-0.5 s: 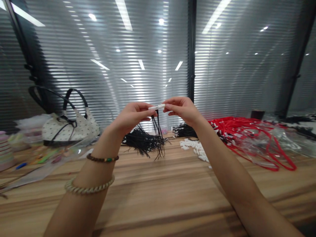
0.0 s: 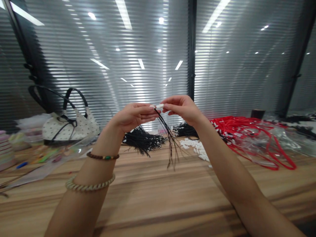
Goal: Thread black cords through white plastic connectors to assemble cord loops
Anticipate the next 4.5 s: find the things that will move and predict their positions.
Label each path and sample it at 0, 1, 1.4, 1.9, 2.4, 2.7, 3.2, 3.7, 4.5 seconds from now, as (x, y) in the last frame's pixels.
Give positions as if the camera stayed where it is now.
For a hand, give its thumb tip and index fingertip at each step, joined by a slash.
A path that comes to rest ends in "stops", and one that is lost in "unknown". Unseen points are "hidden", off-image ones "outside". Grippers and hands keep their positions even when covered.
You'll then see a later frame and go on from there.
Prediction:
bundle of black cords with white end connector: (168, 132) (155, 137) (154, 138) (157, 139) (158, 142) (158, 142) (158, 142) (161, 142) (162, 148)
white plastic connector: (160, 106) (168, 110) (162, 111) (160, 114) (160, 116) (159, 115) (159, 115) (155, 105) (158, 103)
left hand: (156, 109)/(157, 110) (158, 111)/(155, 114) (159, 113)/(158, 117) (161, 114)/(158, 119) (160, 116)/(156, 121) (159, 116)/(156, 122) (158, 116)/(157, 119) (153, 108)/(153, 107) (157, 105)/(157, 108)
right hand: (162, 106)/(162, 105) (165, 107)/(164, 105) (160, 107)/(161, 107) (158, 109)/(161, 111) (156, 113)/(160, 113) (153, 114)/(159, 113) (154, 112)/(160, 113) (162, 94)/(162, 107) (152, 111)/(158, 116)

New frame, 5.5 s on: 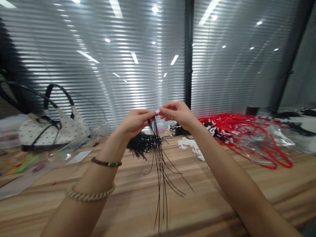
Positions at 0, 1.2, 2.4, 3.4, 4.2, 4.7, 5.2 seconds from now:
bundle of black cords with white end connector: (160, 158) (151, 149) (142, 176) (154, 176) (152, 183) (155, 187) (157, 188)
white plastic connector: (159, 111) (133, 104) (125, 157) (126, 172) (130, 174) (134, 178) (133, 181)
left hand: (160, 111)/(158, 113) (135, 108)/(132, 110) (127, 159)/(126, 163) (129, 176)/(127, 182) (132, 176)/(131, 185) (135, 180)/(133, 191) (134, 183)/(132, 194)
right hand: (159, 107)/(161, 110) (153, 163)/(146, 162) (125, 181)/(124, 177) (144, 185)/(131, 187) (132, 182)/(131, 191) (136, 188)/(137, 194) (138, 190)/(139, 191)

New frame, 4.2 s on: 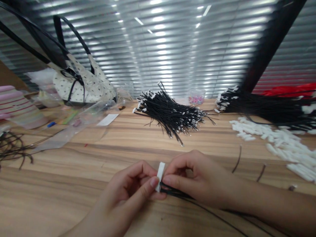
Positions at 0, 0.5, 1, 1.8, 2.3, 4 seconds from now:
bundle of black cords with white end connector: (200, 201) (206, 209) (207, 207) (207, 209) (205, 211) (203, 211)
white plastic connector: (161, 170) (166, 175) (164, 178) (162, 177) (160, 183) (158, 187)
left hand: (165, 179)/(162, 187) (169, 183)/(166, 195) (166, 185)/(163, 196) (161, 182)/(165, 166) (161, 185)/(166, 184) (154, 197)/(168, 191)
right hand: (163, 182)/(163, 195) (170, 193)/(171, 200) (172, 194)/(175, 198) (168, 192)/(174, 200) (169, 191)/(171, 202) (177, 199)/(177, 206)

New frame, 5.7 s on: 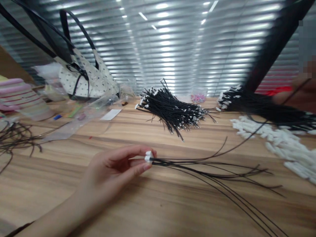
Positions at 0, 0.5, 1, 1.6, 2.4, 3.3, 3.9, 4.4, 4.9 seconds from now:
bundle of black cords with white end connector: (202, 171) (194, 187) (193, 192) (194, 204) (194, 211) (199, 197) (200, 227) (172, 212) (206, 232)
white plastic connector: (149, 154) (159, 169) (160, 172) (164, 178) (167, 182) (159, 170) (162, 201) hidden hidden
left hand: (152, 161)/(153, 153) (164, 183)/(163, 167) (163, 187)/(162, 169) (164, 193)/(165, 175) (168, 199)/(170, 179) (161, 183)/(160, 164) (158, 224)/(161, 203) unknown

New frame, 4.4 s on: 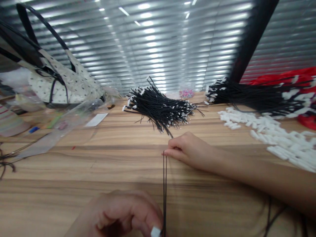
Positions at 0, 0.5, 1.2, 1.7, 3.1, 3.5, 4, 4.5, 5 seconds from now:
bundle of black cords with white end connector: (165, 214) (198, 228) (189, 202) (187, 195) (181, 158) (180, 161) (179, 180) (175, 188) (177, 191)
white plastic connector: hidden hidden (151, 187) (149, 179) (134, 154) (134, 155) (144, 174) (146, 179) (147, 181)
right hand: (163, 153)/(172, 158) (167, 148)/(180, 158) (161, 190)/(161, 200) (170, 183)/(170, 196) (196, 144)/(190, 150) (186, 158)/(183, 160) (162, 165)/(161, 171) (158, 176)/(161, 185) (158, 179)/(162, 188)

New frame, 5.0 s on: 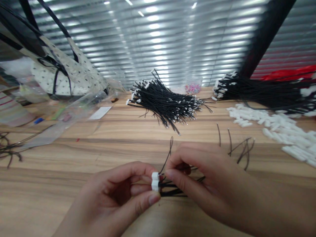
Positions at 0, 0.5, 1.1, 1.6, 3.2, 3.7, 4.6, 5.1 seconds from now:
bundle of black cords with white end connector: (188, 188) (190, 189) (191, 186) (188, 181) (198, 213) (197, 191) (196, 195) (195, 183)
white plastic connector: (155, 176) (157, 178) (159, 176) (152, 171) hidden hidden (156, 181) (152, 170)
left hand: (158, 194)/(159, 179) (163, 192)/(164, 179) (168, 195)/(167, 179) (159, 188)/(157, 174) unknown
right hand: (168, 176)/(171, 184) (168, 176)/(173, 187) (168, 177)/(172, 187) (173, 169)/(175, 180) (176, 142)/(180, 149) (173, 174)/(176, 186) (168, 190)/(164, 195) (177, 173)/(179, 184)

